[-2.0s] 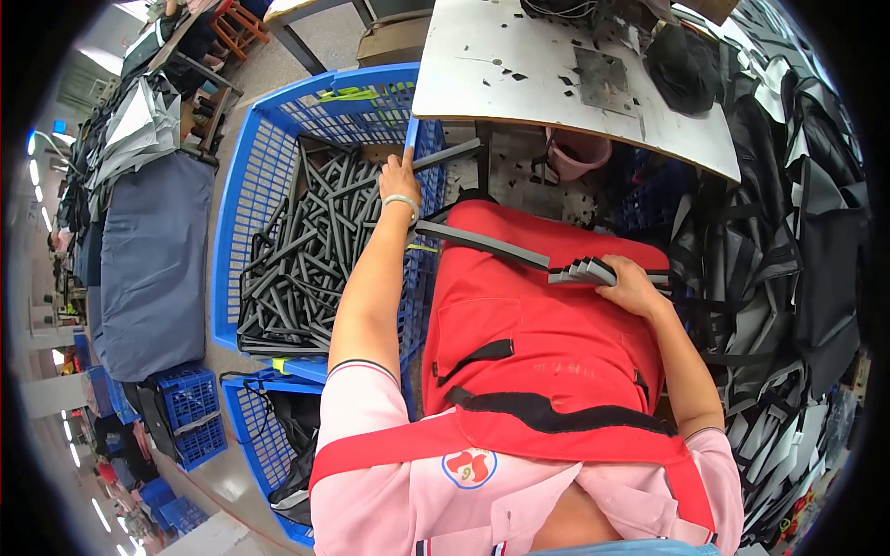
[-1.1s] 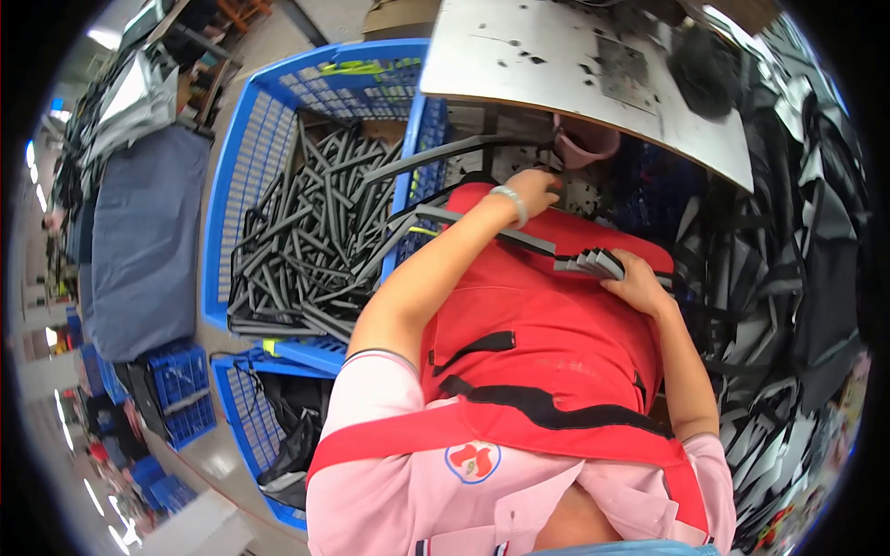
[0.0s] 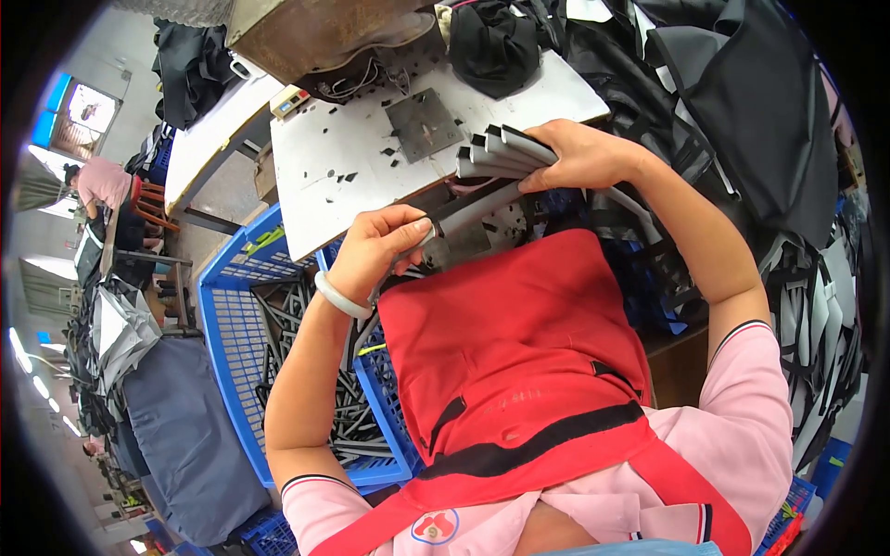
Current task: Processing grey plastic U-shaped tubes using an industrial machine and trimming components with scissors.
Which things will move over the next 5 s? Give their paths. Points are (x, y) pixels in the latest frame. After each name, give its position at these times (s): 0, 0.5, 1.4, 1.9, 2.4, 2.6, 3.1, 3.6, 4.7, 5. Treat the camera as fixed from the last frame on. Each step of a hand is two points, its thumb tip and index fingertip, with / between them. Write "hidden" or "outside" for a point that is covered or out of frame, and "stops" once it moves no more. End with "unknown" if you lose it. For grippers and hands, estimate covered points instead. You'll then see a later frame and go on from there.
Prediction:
bundle of grey tubes: (517, 153) (517, 87) (512, 71) (546, 127) (738, 334) (687, 380) hidden hidden hidden hidden
strap of linked grey tubes: (466, 213) (450, 133) (428, 102) (368, 230) (361, 229) (364, 232) (386, 241) (394, 228) stops
black cloth: (494, 49) (494, 49) (494, 49) (494, 49) (494, 49) (494, 49) (494, 49) (478, 31) (493, 23) (493, 23)
left hand: (430, 224)/(435, 230) (417, 139)/(424, 146) (402, 106)/(408, 112) (359, 155)/(366, 164) (346, 149)/(352, 151) (348, 151)/(356, 149) (368, 157)/(378, 161) (379, 161)/(385, 170) (384, 158)/(385, 161) (385, 158)/(384, 162)
right hand: (528, 188)/(518, 163) (516, 114)/(515, 103) (493, 88)/(490, 78) (525, 109)/(512, 114) (721, 356)/(713, 332) (685, 379)/(684, 347) (536, 133)/(535, 105) (484, 25)/(487, 26) (522, 66)/(527, 64) (519, 95)/(534, 96)

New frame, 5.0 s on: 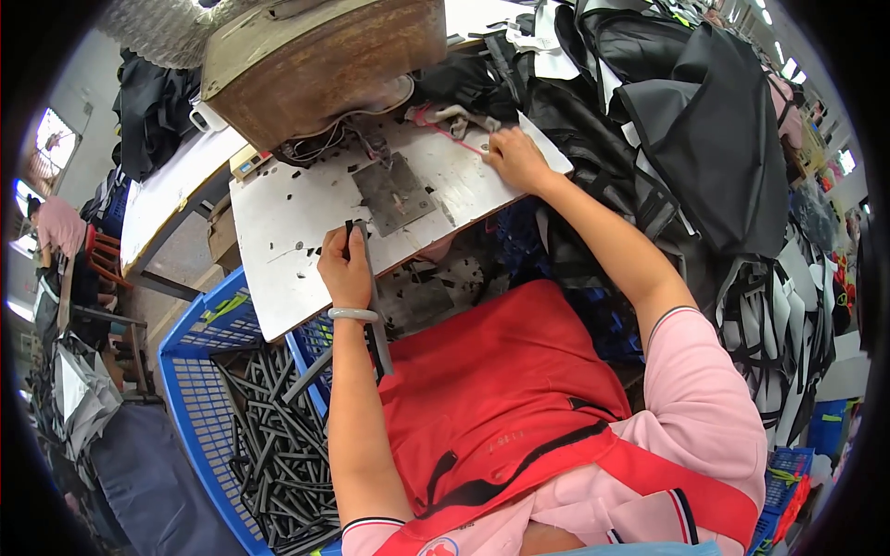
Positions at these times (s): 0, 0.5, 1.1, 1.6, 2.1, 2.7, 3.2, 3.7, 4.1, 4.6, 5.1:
strap of linked grey tubes: (375, 302) (378, 305) (379, 304) (378, 302) (383, 312) (383, 311) (382, 311) (380, 302) (387, 316) (418, 354) (407, 379)
black cloth: (459, 83) (463, 100) (459, 97) (430, 94) (439, 93) (450, 92) stops
black scissors with pink string: hidden hidden hidden hidden (456, 128) (454, 135) (458, 132) (478, 156) (520, 177) (495, 305) (497, 322)
left hand: (356, 230)/(354, 233) (358, 231)/(355, 233) (360, 231)/(357, 234) (363, 232)/(361, 238) (369, 232)/(364, 237) (371, 231)/(365, 236) (370, 231)/(365, 236) (365, 230)/(360, 235) (369, 264)/(381, 266) (416, 308)/(424, 301) (413, 324)/(421, 316)
right hand: (484, 156)/(497, 156) (488, 151)/(490, 132) (481, 139)/(487, 102) (438, 120)/(441, 101) (417, 47)/(419, 33) (450, 116)/(443, 107) (467, 144)/(479, 140) (495, 167)/(482, 141) (529, 196)/(532, 178) (511, 310)/(496, 287) (505, 338)/(491, 316)

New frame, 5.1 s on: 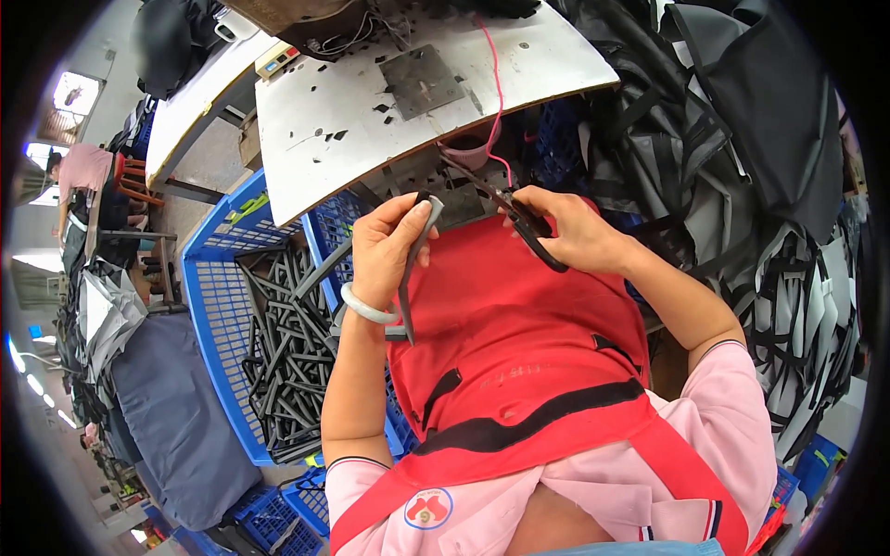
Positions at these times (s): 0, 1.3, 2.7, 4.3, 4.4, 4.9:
strap of linked grey tubes: (410, 267) (421, 283) (442, 265) (461, 267) (457, 260) (361, 105)
black scissors with pink string: (515, 211) (509, 213) (472, 206) (543, 58) stops
left hand: (423, 206)/(434, 200) (453, 221)/(458, 213) (467, 199)/(464, 203) (465, 218)/(473, 221) (459, 210)/(467, 208) (383, 92)/(379, 90)
right hand: (525, 238)/(512, 212) (510, 247)/(518, 219) (490, 226)/(490, 173) (516, 108)/(512, 87) (493, 224)/(479, 209) (510, 257)/(505, 252)

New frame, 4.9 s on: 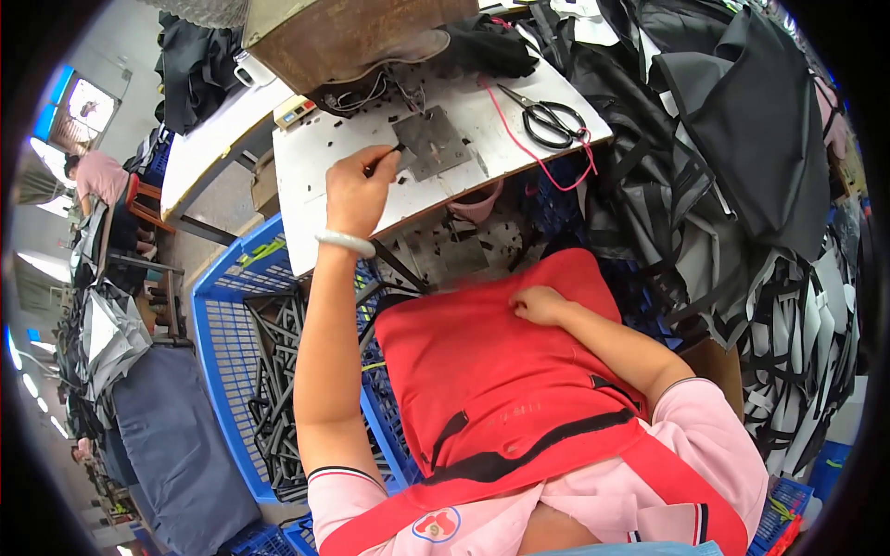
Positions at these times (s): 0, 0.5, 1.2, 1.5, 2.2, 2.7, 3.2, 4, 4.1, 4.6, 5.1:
strap of linked grey tubes: (378, 167) (392, 124) (502, 287) (521, 268) (515, 346) (531, 178) (478, 136) (465, 114) (458, 111) (369, 197) (405, 287)
bundle of grey tubes: hidden hidden hidden hidden hidden hidden hidden hidden hidden (503, 72) (478, 225)
left hand: (399, 156)/(395, 153) (406, 115)/(403, 114) (520, 271)/(517, 262) (459, 326)/(464, 319) (504, 345)/(514, 347) (474, 202)/(470, 211) (424, 158)/(426, 163) (418, 127)/(419, 133) (417, 124)/(419, 130) (398, 115)/(403, 119) (480, 177)/(477, 174)
right hand: (513, 308)/(509, 303) (510, 311)/(504, 307) (486, 295)/(476, 279) (517, 257)/(505, 257) (514, 346)/(473, 306) (535, 181)/(532, 159) (485, 148)/(478, 126) (472, 122)/(463, 100) (469, 117)/(459, 97) (475, 97)/(465, 76) (431, 270)/(432, 261)

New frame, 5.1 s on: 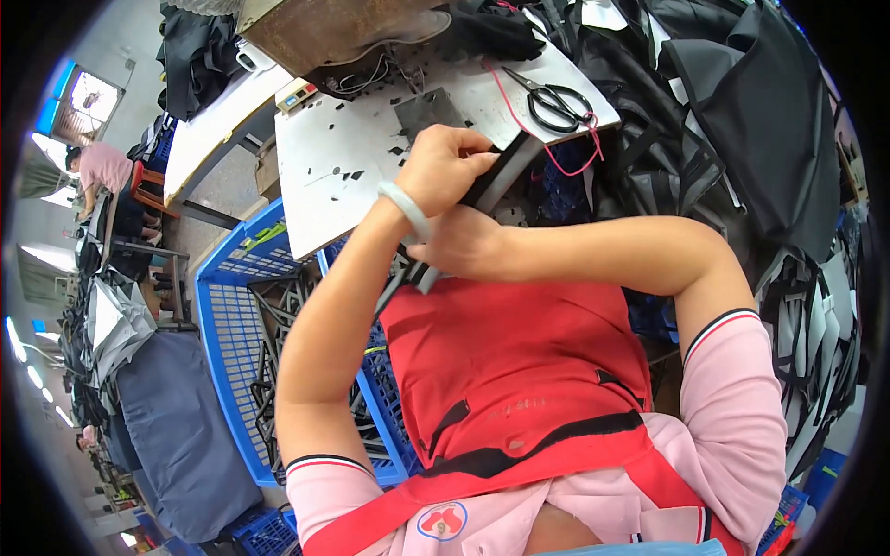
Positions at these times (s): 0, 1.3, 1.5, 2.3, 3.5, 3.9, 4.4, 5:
strap of linked grey tubes: (403, 271) (376, 202) (371, 201) (368, 166) (447, 150) (437, 126) (431, 103) (416, 262)
bundle of grey tubes: (480, 208) (526, 91) (521, 84) (512, 40) (535, 106) (519, 88) (506, 70) (504, 196)
left hand: (482, 160)/(479, 157) (421, 124)/(428, 134) (421, 120)/(426, 127) (386, 94)/(396, 97) (427, 150)/(433, 152) (421, 125)/(422, 131) (411, 107)/(414, 111) (478, 164)/(479, 160)
right hand: (431, 254)/(432, 244) (503, 119)/(497, 89) (495, 110)/(491, 82) (497, 67)/(493, 37) (538, 131)/(533, 98) (523, 116)/(514, 77) (509, 95)/(503, 62) (460, 235)/(453, 234)

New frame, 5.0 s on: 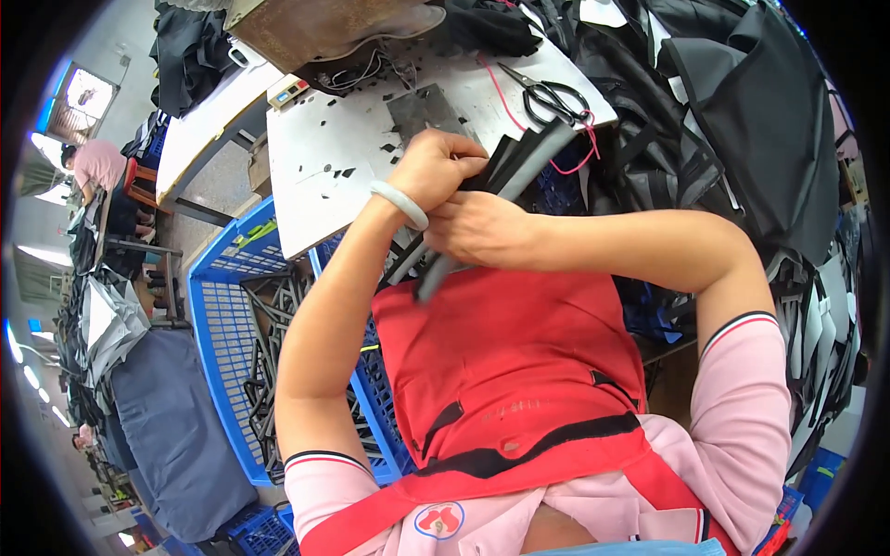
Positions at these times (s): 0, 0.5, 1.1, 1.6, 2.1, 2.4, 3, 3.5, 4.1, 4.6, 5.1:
strap of linked grey tubes: (407, 261) (447, 206) (443, 113) (435, 100) (365, 182) (411, 262) (416, 201) (432, 124) (429, 103) (353, 191) (368, 188)
bundle of grey tubes: (498, 195) (518, 130) (540, 61) (532, 52) (528, 67) (507, 197) (546, 100) (530, 79) (530, 64) (532, 55) (625, 233)
left hand: (471, 161)/(473, 157) (431, 227)/(430, 215) (414, 122)/(417, 127) (403, 107)/(408, 111) (386, 105)/(390, 111) (478, 170)/(473, 167) (422, 167)/(432, 178) (409, 127)/(408, 135) (402, 104)/(404, 113) (376, 92)/(383, 98) (369, 153)/(368, 161)
right hand: (452, 234)/(445, 233) (536, 143)/(523, 115) (547, 91)/(541, 61) (536, 81)/(528, 48) (536, 105)/(529, 77) (452, 238)/(449, 231) (565, 132)/(547, 105) (537, 110)/(526, 80) (527, 94)/(519, 68) (531, 83)/(530, 63) (625, 286)/(602, 239)

